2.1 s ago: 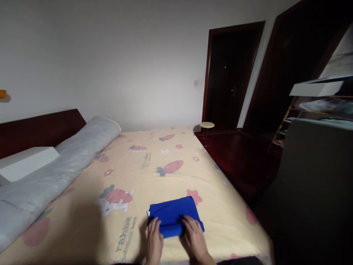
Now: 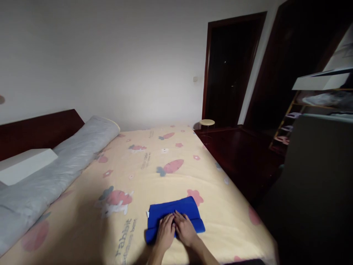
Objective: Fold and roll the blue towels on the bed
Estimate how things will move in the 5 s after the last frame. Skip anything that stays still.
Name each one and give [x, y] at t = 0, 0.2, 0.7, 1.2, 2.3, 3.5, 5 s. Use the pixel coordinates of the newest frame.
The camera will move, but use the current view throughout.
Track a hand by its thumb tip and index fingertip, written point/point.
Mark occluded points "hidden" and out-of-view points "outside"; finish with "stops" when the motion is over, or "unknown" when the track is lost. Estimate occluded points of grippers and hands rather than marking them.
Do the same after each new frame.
left hand: [169, 223]/[173, 215] [160, 221]/[163, 212] [167, 218]/[169, 206] [155, 213]/[156, 204] [155, 240]/[161, 227] [147, 230]/[146, 221] [153, 236]/[157, 222]
right hand: [176, 223]/[172, 216] [186, 214]/[184, 206] [174, 218]/[171, 209] [189, 206]/[190, 198] [197, 233]/[187, 222] [199, 226]/[193, 210] [197, 228]/[189, 218]

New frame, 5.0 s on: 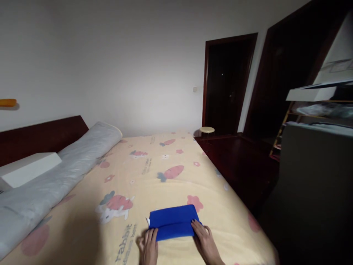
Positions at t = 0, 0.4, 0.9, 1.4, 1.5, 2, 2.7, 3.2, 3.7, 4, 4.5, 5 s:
blue towel: [174, 222] [173, 235] [174, 235] [174, 235] [173, 235] [174, 232] [174, 231] [173, 232] [173, 226] [173, 223] stops
left hand: [153, 242]/[157, 229] [151, 251]/[156, 241] [170, 253]/[173, 235] [151, 253]/[152, 239] [151, 249]/[151, 239] [160, 244]/[166, 230] [152, 235]/[154, 229] [165, 253]/[170, 234] [162, 236]/[163, 219] [157, 225]/[157, 215] [157, 226]/[158, 214] [165, 231]/[168, 216]
right hand: [196, 235]/[189, 224] [196, 238]/[192, 237] [181, 251]/[175, 238] [196, 237]/[195, 225] [197, 234]/[195, 224] [189, 235]/[181, 226] [195, 226]/[191, 218] [187, 245]/[178, 231] [186, 228]/[180, 216] [187, 218]/[182, 209] [185, 221]/[182, 207] [181, 228]/[174, 215]

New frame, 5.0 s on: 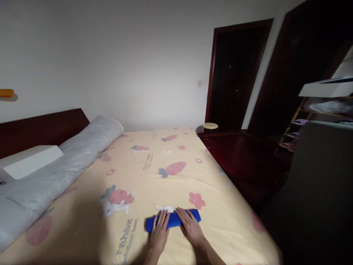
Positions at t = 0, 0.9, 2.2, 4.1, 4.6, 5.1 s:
blue towel: [173, 219] [173, 217] [173, 219] [167, 222] [176, 217] [198, 227]
left hand: [166, 227]/[169, 212] [146, 230]/[151, 213] [163, 227]/[166, 209] [144, 232]/[147, 221] [163, 227]/[164, 218] unknown
right hand: [183, 225]/[176, 211] [200, 221]/[192, 206] [180, 224]/[174, 210] [191, 220]/[184, 214] [193, 219]/[178, 221] [207, 215]/[192, 210]

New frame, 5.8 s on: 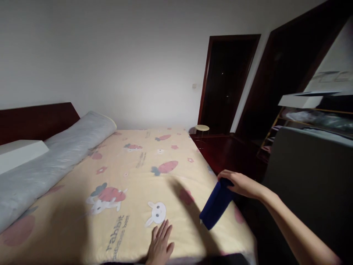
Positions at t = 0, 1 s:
right hand: [228, 185]/[217, 182] [234, 221]/[223, 219]

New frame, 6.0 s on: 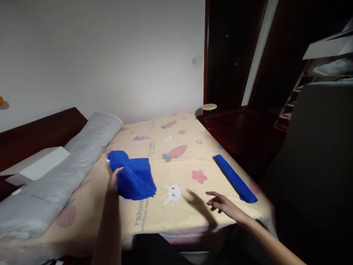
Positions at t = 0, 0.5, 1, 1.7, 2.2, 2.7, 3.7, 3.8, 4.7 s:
blue towel: hidden hidden hidden hidden [103, 196] [121, 198] [186, 206] [188, 203] [188, 185]
right hand: [209, 202]/[204, 194] [209, 203]/[205, 197] [207, 205]/[204, 201] [208, 209]/[205, 206] [208, 210]/[206, 208] [196, 206]/[191, 189] [204, 194]/[202, 195] [209, 189]/[209, 190] [231, 172]/[245, 178]

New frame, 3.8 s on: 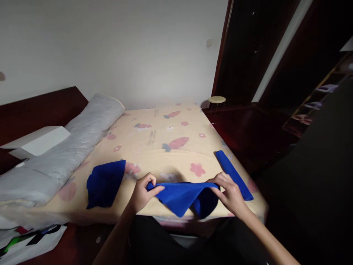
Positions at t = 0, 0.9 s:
blue towel: [185, 197] [186, 179]
left hand: [161, 187]/[153, 188] [133, 176]/[128, 176]
right hand: [208, 185]/[207, 186] [236, 171]/[250, 178]

